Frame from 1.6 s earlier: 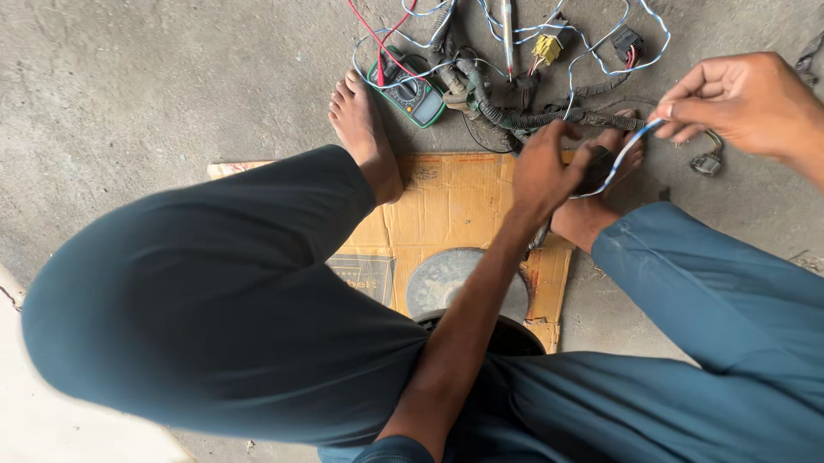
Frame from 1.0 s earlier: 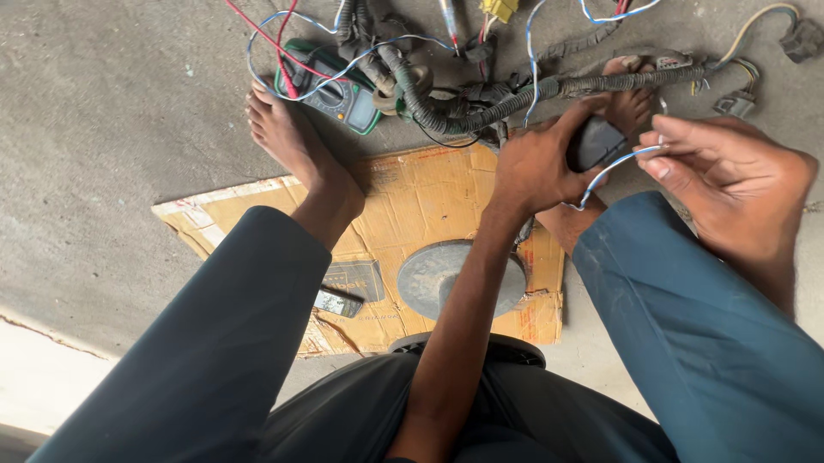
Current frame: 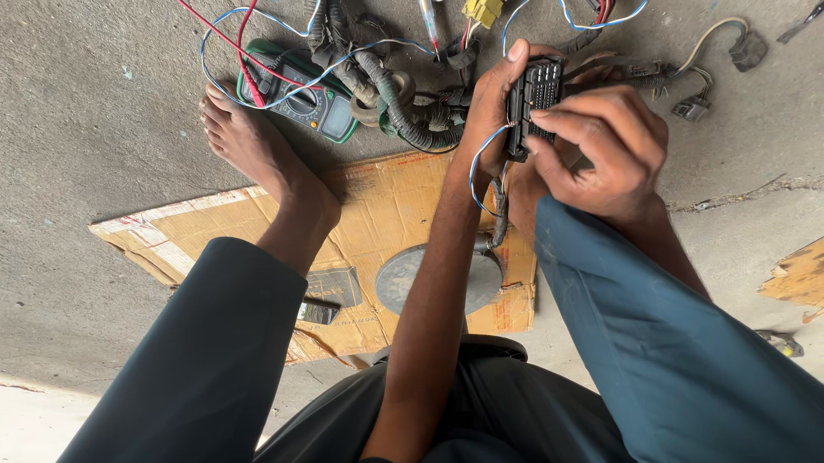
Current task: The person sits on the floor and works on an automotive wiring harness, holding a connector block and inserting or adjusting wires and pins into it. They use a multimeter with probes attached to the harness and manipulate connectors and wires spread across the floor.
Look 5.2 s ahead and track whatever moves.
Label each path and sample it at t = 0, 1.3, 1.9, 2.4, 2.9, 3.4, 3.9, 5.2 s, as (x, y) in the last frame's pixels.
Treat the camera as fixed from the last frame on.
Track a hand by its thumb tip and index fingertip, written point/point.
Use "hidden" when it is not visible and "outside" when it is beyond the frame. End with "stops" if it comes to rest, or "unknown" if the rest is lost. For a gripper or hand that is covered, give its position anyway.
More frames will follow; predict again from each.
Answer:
black multi-pin harness connector block: (536, 103) (525, 88) (525, 87) (522, 79) (523, 82) (525, 80) (525, 81) (523, 86)
blue and white twisted test wire: (476, 157) (548, 191) (545, 192) (505, 169) (505, 170) (500, 158) (502, 156) (549, 201)
left hand: (518, 46)/(559, 64) (494, 37)/(549, 34) (492, 38)/(545, 35) (484, 31)/(541, 32) (486, 34)/(543, 31) (492, 33)/(546, 30) (494, 32)/(546, 31) (489, 40)/(541, 36)
right hand: (534, 131)/(549, 117) (571, 130)/(557, 120) (553, 124)/(543, 119) (533, 142)/(535, 121) (539, 143)/(538, 112) (540, 130)/(546, 113) (543, 130)/(548, 110) (539, 121)/(553, 114)

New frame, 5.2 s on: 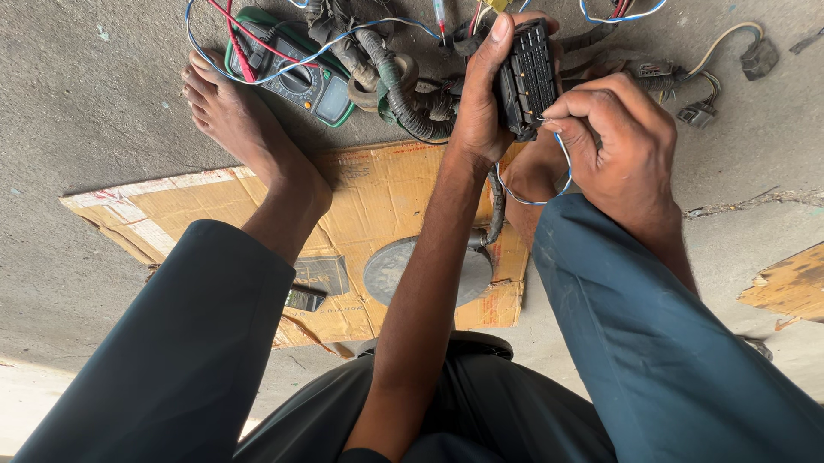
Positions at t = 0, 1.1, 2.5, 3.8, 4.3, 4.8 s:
blue and white twisted test wire: (547, 201) (530, 197) stops
left hand: (496, 24)/(551, 24) (509, 26)/(557, 29) (512, 27)/(556, 29) (517, 32)/(559, 33) (522, 29)/(560, 28) (526, 31)/(560, 39)
right hand: (543, 116)/(559, 110) (559, 111)/(564, 111) (565, 110)/(565, 111) stops

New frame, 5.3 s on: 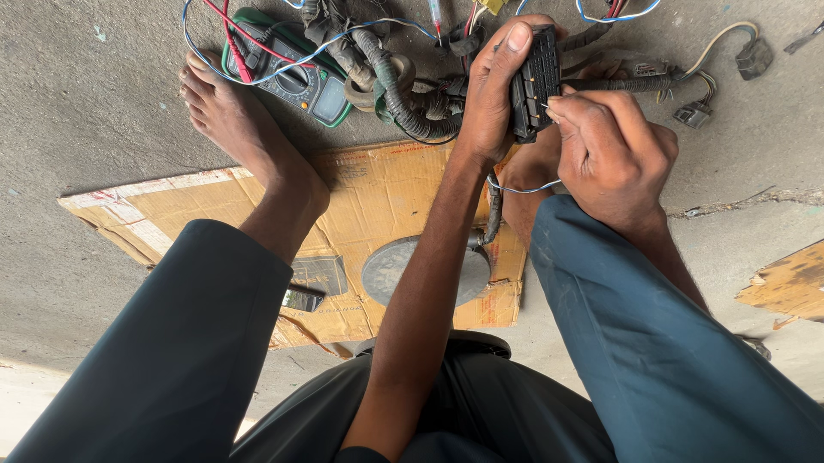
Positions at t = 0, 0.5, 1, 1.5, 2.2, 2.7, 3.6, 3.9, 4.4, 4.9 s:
left hand: (521, 30)/(557, 38) (518, 31)/(554, 38) (520, 36)/(558, 35) (526, 36)/(559, 44) (529, 38)/(559, 43) (534, 39)/(563, 47) (538, 37)/(567, 44) (539, 37)/(568, 45) (532, 38)/(565, 44) (550, 41)/(572, 49)
right hand: (563, 103)/(561, 104) (557, 104)/(566, 100) (563, 104)/(567, 105) (569, 102)/(572, 103) (564, 100)/(571, 101) (571, 104)/(574, 103) (565, 101)/(569, 102) (571, 98)/(578, 100) stops

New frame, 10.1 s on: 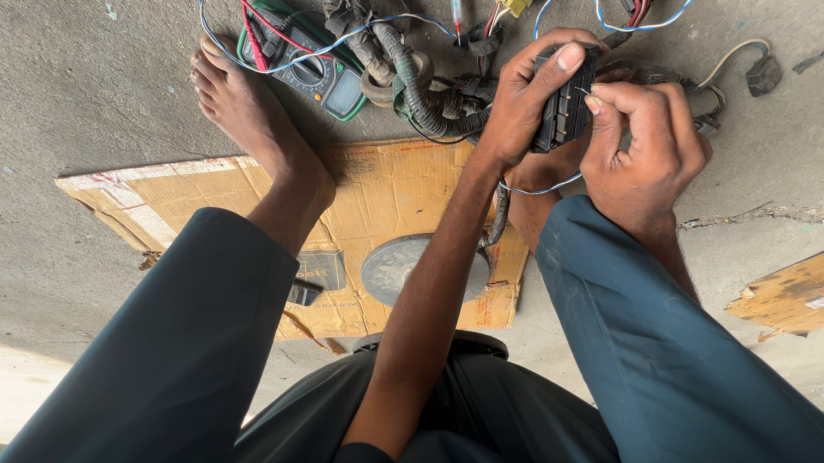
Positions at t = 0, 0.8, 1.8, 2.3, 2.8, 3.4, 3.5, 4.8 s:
left hand: (574, 54)/(594, 59) (575, 54)/(594, 59) (575, 54)/(593, 54) (584, 62)/(598, 58) (570, 61)/(595, 59) (557, 57)/(597, 63) (557, 57)/(598, 63) (565, 65)/(603, 59)
right hand: (600, 99)/(605, 98) (596, 100)/(602, 100) (602, 97)/(606, 94) (612, 99)/(610, 97) (600, 97)/(603, 97) (605, 93)/(611, 95) (609, 90)/(614, 93) (617, 97)/(618, 93)

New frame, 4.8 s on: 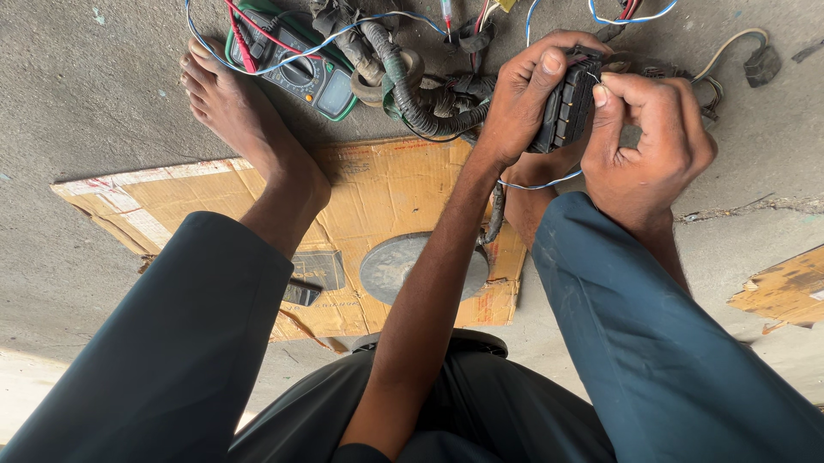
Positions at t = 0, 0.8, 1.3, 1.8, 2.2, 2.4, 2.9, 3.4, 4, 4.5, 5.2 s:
black multi-pin harness connector block: (568, 100) (568, 100) (562, 98) (563, 100) (562, 99) (562, 99) (562, 101) (564, 99) (571, 104) (570, 144) (581, 136)
blue and white twisted test wire: (542, 186) (541, 188) (540, 185) (542, 186) (544, 186) (543, 186) (546, 185) (534, 189) (597, 158) (617, 169) (611, 84)
left hand: (558, 59)/(596, 53) (555, 56)/(593, 58) (549, 56)/(589, 56) (551, 58)/(588, 59) (549, 56)/(588, 55) (549, 56)/(589, 56) (554, 56)/(588, 60) (557, 44)/(593, 48) (568, 53)/(590, 59) (607, 126)/(593, 106) (612, 89)/(609, 78)
right hand: (610, 91)/(611, 87) (603, 90)/(609, 89) (600, 91)/(606, 91) (607, 88)/(611, 83) (603, 93)/(608, 89) (602, 93)/(607, 93) (605, 90)/(607, 84) (596, 168)/(599, 154) (646, 85)/(652, 79) (646, 144)/(656, 137) (624, 92)/(630, 82)

